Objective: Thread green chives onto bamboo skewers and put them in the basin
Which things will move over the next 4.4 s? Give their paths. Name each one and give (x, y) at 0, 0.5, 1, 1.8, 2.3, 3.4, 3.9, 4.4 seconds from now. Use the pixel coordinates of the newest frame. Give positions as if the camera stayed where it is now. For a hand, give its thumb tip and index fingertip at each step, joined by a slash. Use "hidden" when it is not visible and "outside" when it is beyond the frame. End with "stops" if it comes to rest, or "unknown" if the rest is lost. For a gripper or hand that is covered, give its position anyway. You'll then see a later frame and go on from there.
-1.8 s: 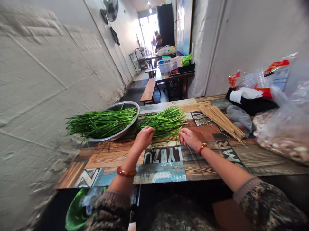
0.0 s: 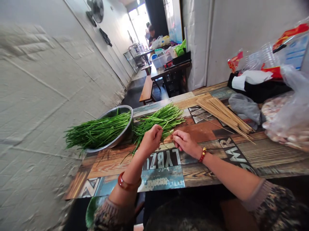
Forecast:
left hand: (163, 131)/(164, 133) (169, 130)/(167, 131) (167, 129)/(167, 131) (167, 130)/(167, 131) (168, 130)/(167, 131) (168, 129)/(169, 131) stops
right hand: (174, 137)/(173, 140) (173, 135)/(173, 139) (172, 135)/(173, 137) (171, 136)/(169, 132) (171, 136)/(168, 131) (172, 135)/(169, 131) (173, 136)/(171, 129) (173, 136)/(171, 127)

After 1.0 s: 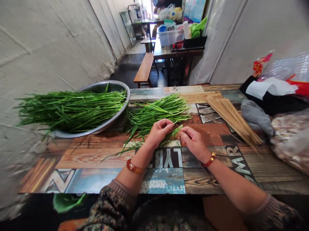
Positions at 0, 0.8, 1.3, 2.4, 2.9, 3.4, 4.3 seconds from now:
left hand: (175, 125)/(173, 127) (176, 126)/(174, 127) (177, 127)/(174, 127) (178, 126)/(176, 127) (178, 127)/(175, 129) (178, 128)/(177, 129) (182, 131)/(179, 137)
right hand: (179, 133)/(179, 136) (178, 134)/(174, 129) (179, 134)/(173, 127) (180, 133)/(175, 127) (180, 135)/(177, 125) (180, 135)/(178, 122) (180, 134)/(179, 128)

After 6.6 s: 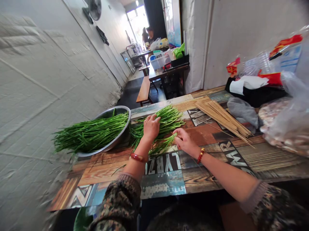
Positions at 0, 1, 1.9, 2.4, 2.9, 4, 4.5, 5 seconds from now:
bamboo skewer: (183, 144) (183, 143) (184, 145) (185, 145) (184, 145) (186, 146) (190, 146) (188, 142)
small bunch of green chives: (160, 145) (161, 146) (161, 147) (161, 148) (160, 147) (162, 146) (165, 143) (164, 140)
left hand: (157, 123)/(161, 119) (171, 131)/(173, 130) (171, 132)/(173, 133) (172, 133)/(173, 135) (173, 135)/(176, 136) (168, 130)/(171, 129) (171, 128)/(171, 130) (167, 128)/(168, 127)
right hand: (175, 138)/(173, 134) (174, 134)/(173, 133) (174, 135)/(172, 133) (174, 135)/(174, 131) (173, 135)/(174, 131) (174, 136)/(175, 132) (179, 137)/(178, 128) (177, 133)/(178, 126)

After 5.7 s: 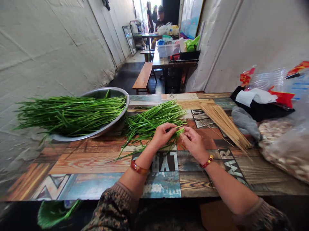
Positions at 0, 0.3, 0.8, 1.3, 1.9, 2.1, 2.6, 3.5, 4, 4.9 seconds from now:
bamboo skewer: (190, 144) (190, 146) (190, 147) (190, 147) (190, 146) (190, 146) (190, 146) (190, 145) (187, 139) (190, 147)
small bunch of green chives: (164, 141) (165, 141) (164, 142) (164, 142) (164, 142) (163, 142) (164, 142) (164, 140) (161, 135) (162, 139)
left hand: (176, 128)/(178, 128) (176, 128)/(177, 129) (176, 128)/(176, 129) (176, 128)/(177, 130) (176, 128)/(177, 131) (176, 129)/(177, 132) (177, 130)/(178, 133) (180, 133)/(180, 139) (177, 131)/(176, 133) (179, 133)/(178, 139)
right hand: (180, 134)/(179, 130) (180, 134)/(177, 129) (179, 135)/(176, 128) (179, 135)/(176, 129) (179, 135)/(176, 129) (179, 135)/(176, 130) (179, 134)/(180, 127) (180, 133)/(182, 126) (179, 135)/(180, 132) (179, 135)/(180, 137)

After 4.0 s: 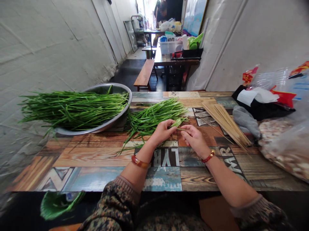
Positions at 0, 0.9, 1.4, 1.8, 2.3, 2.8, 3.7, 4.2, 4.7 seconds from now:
bamboo skewer: (189, 135) (191, 143) (193, 146) stops
small bunch of green chives: (163, 131) (164, 136) (168, 139) (169, 142) (169, 140) stops
left hand: (179, 128)/(178, 129) (181, 130)/(180, 136) (164, 122)/(164, 121) (174, 130)/(174, 129) (174, 125)/(177, 123) (177, 125)/(179, 127) stops

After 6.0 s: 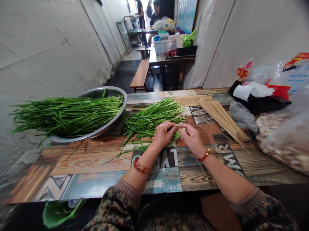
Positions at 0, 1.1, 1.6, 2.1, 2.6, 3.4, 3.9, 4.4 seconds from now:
left hand: (177, 127)/(178, 128) (177, 128)/(178, 128) (178, 129)/(180, 130) (180, 133)/(182, 134) (168, 125)/(171, 124) (174, 125)/(175, 126) stops

